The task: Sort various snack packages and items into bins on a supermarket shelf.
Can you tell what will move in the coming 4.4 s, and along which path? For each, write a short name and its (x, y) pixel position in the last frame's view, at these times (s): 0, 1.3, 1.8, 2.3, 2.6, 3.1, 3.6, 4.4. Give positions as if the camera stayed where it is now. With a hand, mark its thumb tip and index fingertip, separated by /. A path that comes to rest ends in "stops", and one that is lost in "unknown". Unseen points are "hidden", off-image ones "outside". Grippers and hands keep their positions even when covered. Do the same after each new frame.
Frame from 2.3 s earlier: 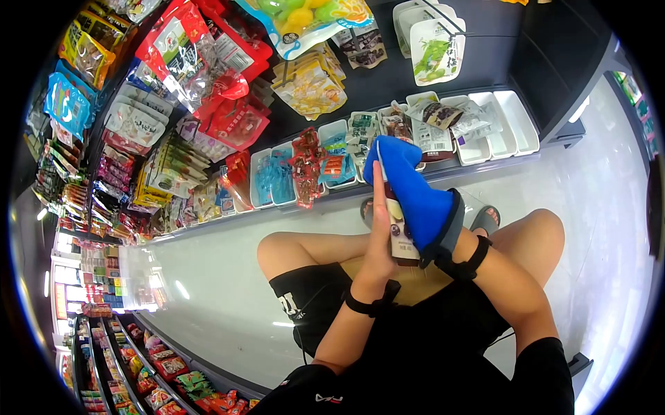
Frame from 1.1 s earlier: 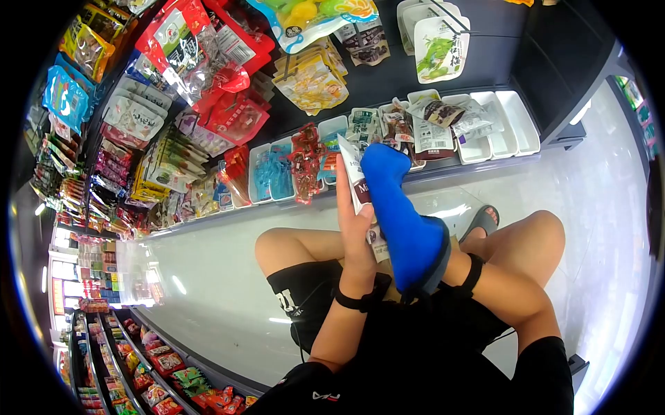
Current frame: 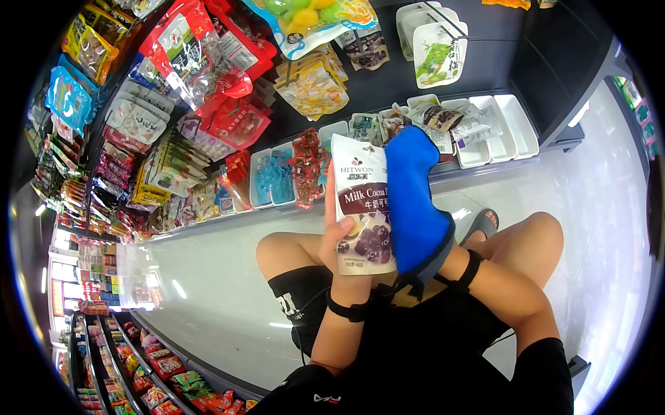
blue cleaning cloth: (416, 205) (425, 205) (441, 184) (406, 210) (413, 191) (404, 207) (414, 196) (403, 201)
white and brown milk cocoa beans pouch: (363, 205) (376, 209) (397, 174) (366, 178) (376, 186) (382, 191) (388, 197) (383, 219)
left hand: (348, 221)/(338, 165) (362, 224)/(354, 162) (305, 191)/(307, 175) (359, 190)/(381, 176) (364, 193)/(388, 180) (373, 202)/(395, 194) (377, 199)/(397, 180) (369, 198)/(404, 188)
right hand: (386, 231)/(382, 205) (382, 215)/(391, 165) (411, 174)/(413, 145) (377, 209)/(373, 184) (382, 183)/(379, 155) (370, 205)/(366, 169) (380, 200)/(380, 152) (378, 215)/(373, 182)

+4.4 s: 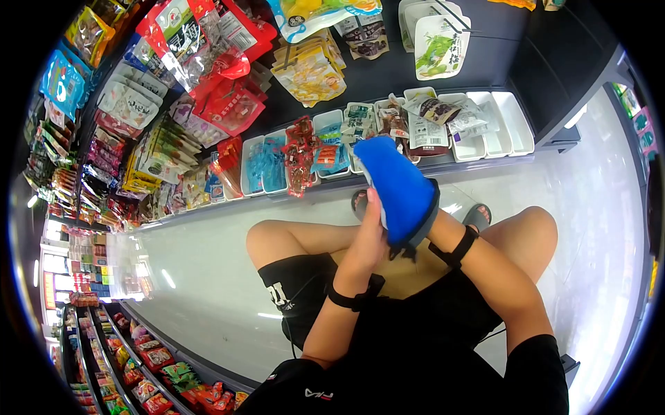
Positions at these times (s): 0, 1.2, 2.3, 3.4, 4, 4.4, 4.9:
blue cleaning cloth: (400, 190) (403, 191) (418, 191) (425, 188) (425, 187) (419, 182) (426, 181)
white and brown milk cocoa beans pouch: (380, 207) (372, 190) (374, 192) (327, 185) (345, 189) (330, 184) (341, 184)
left hand: (367, 185)/(402, 177) (368, 192)/(380, 170) (368, 226)/(358, 183) (294, 215)/(302, 164) (315, 219)/(326, 165) (282, 210)/(298, 168) (303, 193)/(298, 164)
right hand: (375, 203)/(370, 169) (368, 196)/(362, 164) (375, 185)/(381, 159) (404, 169)/(400, 156) (384, 176)/(387, 152) (386, 163)/(373, 161) (383, 181)/(382, 147)

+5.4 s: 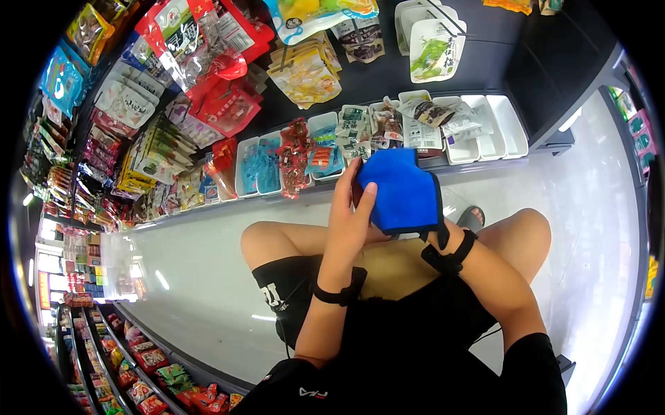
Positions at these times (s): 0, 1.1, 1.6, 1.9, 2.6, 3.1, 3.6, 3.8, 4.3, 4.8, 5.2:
blue cleaning cloth: (400, 191) (404, 192) (415, 186) (414, 186) (416, 180) (409, 185) (415, 188) (408, 192) stops
white and brown milk cocoa beans pouch: (359, 189) (366, 190) (370, 191) (367, 195) (373, 194) (373, 201) (372, 201) (370, 205) (374, 209) stops
left hand: (375, 185)/(358, 158) (370, 201)/(358, 157) (389, 208)/(355, 153) (391, 213)/(347, 156) (395, 213)/(350, 153) (389, 211)/(357, 164) (381, 210)/(350, 164) (384, 211)/(354, 163) (392, 211)/(357, 167) (387, 211)/(356, 168) (394, 213)/(364, 168)
right hand: (377, 195)/(373, 175) (378, 193)/(377, 180) (390, 189)/(384, 168) (388, 181)/(387, 170) (388, 178)/(390, 165) (378, 183)/(371, 168) (383, 186)/(376, 177) (378, 189)/(372, 179) (385, 198)/(380, 184) (393, 216)/(382, 196) (381, 202)/(375, 188)

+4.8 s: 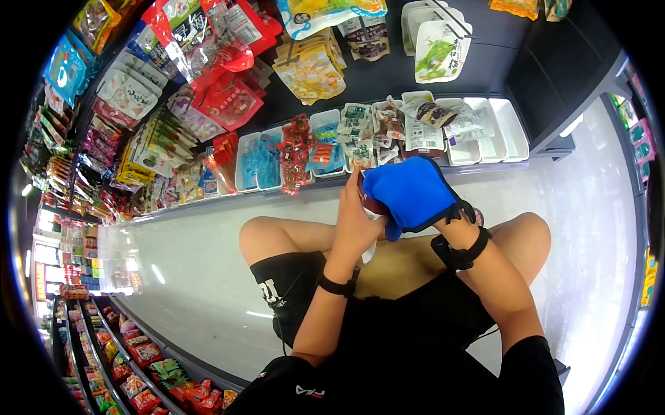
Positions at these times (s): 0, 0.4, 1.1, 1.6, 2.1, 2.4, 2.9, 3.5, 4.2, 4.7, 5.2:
blue cleaning cloth: (410, 193) (407, 192) (405, 200) (407, 198) (404, 200) (400, 198) (403, 193) (397, 199) (405, 184) (392, 201) (418, 157)
white and brown milk cocoa beans pouch: (372, 207) (374, 211) (365, 213) (369, 215) (366, 215) (366, 216) (360, 205) (359, 210) (356, 198) (340, 199) (413, 123)
left hand: (388, 210)/(358, 165) (394, 212)/(366, 166) (384, 214)/(358, 167) (389, 217)/(362, 169) (388, 214)/(359, 166) (388, 210)/(354, 162) (373, 202)/(350, 167) (368, 213)/(354, 169) (362, 202)/(350, 161) (316, 181)/(313, 167) (318, 186)/(310, 174)
right hand: (393, 215)/(383, 194) (382, 200)/(377, 186) (383, 217)/(375, 197) (379, 206)/(376, 197) (380, 208)/(373, 196) (366, 200)/(365, 180) (381, 199)/(371, 165) (378, 210)/(363, 188) (383, 194)/(372, 142) (382, 188)/(371, 177) (424, 128)/(414, 129)

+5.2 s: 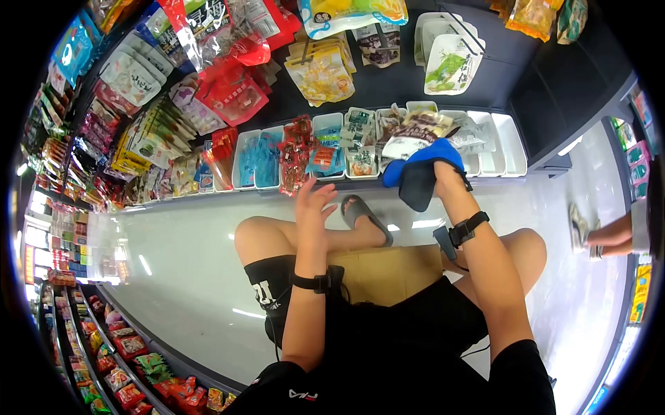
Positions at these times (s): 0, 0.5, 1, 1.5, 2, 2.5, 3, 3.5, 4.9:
blue cleaning cloth: (422, 168) (421, 164) (447, 151) (415, 160) (406, 161) (398, 167) (409, 159) (453, 137) (446, 133)
white and brown milk cocoa beans pouch: (418, 133) (451, 128) stops
white and brown milk cocoa beans pouch: (378, 45) (378, 45) (378, 45) (378, 45) (378, 45) (378, 45) (378, 45) (378, 45) (392, 53)
left hand: (322, 191)/(314, 177) (346, 178)/(342, 163) (403, 140)/(403, 123) (391, 177)/(384, 153) (389, 184)/(380, 160) (383, 192)/(377, 167) (386, 181)/(387, 169) (388, 92)/(382, 79) (380, 68)/(381, 73)
right hand: (430, 140)/(421, 139) (432, 137)/(418, 138) (449, 128)/(434, 117) (412, 140)/(401, 136) (404, 144)/(390, 139) (402, 141)/(389, 139) (396, 141)/(391, 144) (442, 121)/(435, 121) (430, 123)/(425, 120)

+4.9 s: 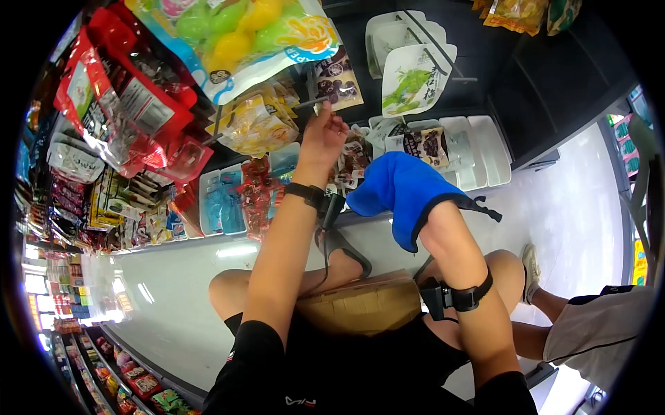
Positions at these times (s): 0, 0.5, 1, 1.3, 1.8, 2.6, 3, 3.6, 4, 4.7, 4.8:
blue cleaning cloth: (405, 191) (400, 210) (393, 223) (396, 220) (398, 217) (349, 257) (360, 240) (357, 247) (355, 253) (361, 260) (366, 258)
white and brown milk cocoa beans pouch: (335, 81) (323, 92) (322, 112) (322, 126) (312, 169) (299, 235) (318, 235) (317, 242) (314, 255) stops
left hand: (323, 101)/(326, 107) (314, 117)/(315, 119) (317, 145)/(319, 150) (315, 162)/(317, 169) (309, 214)/(304, 202) (324, 276)/(296, 255) (336, 282)/(311, 258) (337, 287)/(315, 260) (329, 287)/(312, 264) (324, 282)/(313, 258) (320, 281)/(310, 258)
right hand: (385, 180)/(378, 178) (390, 190)/(384, 192) (386, 193)/(379, 198) (387, 182)/(375, 191) (393, 190)/(379, 196) (324, 275)/(318, 259) (333, 256)/(327, 241) (334, 263)/(327, 246) (330, 251)/(325, 235) (347, 266)/(341, 243) (356, 264)/(352, 241)

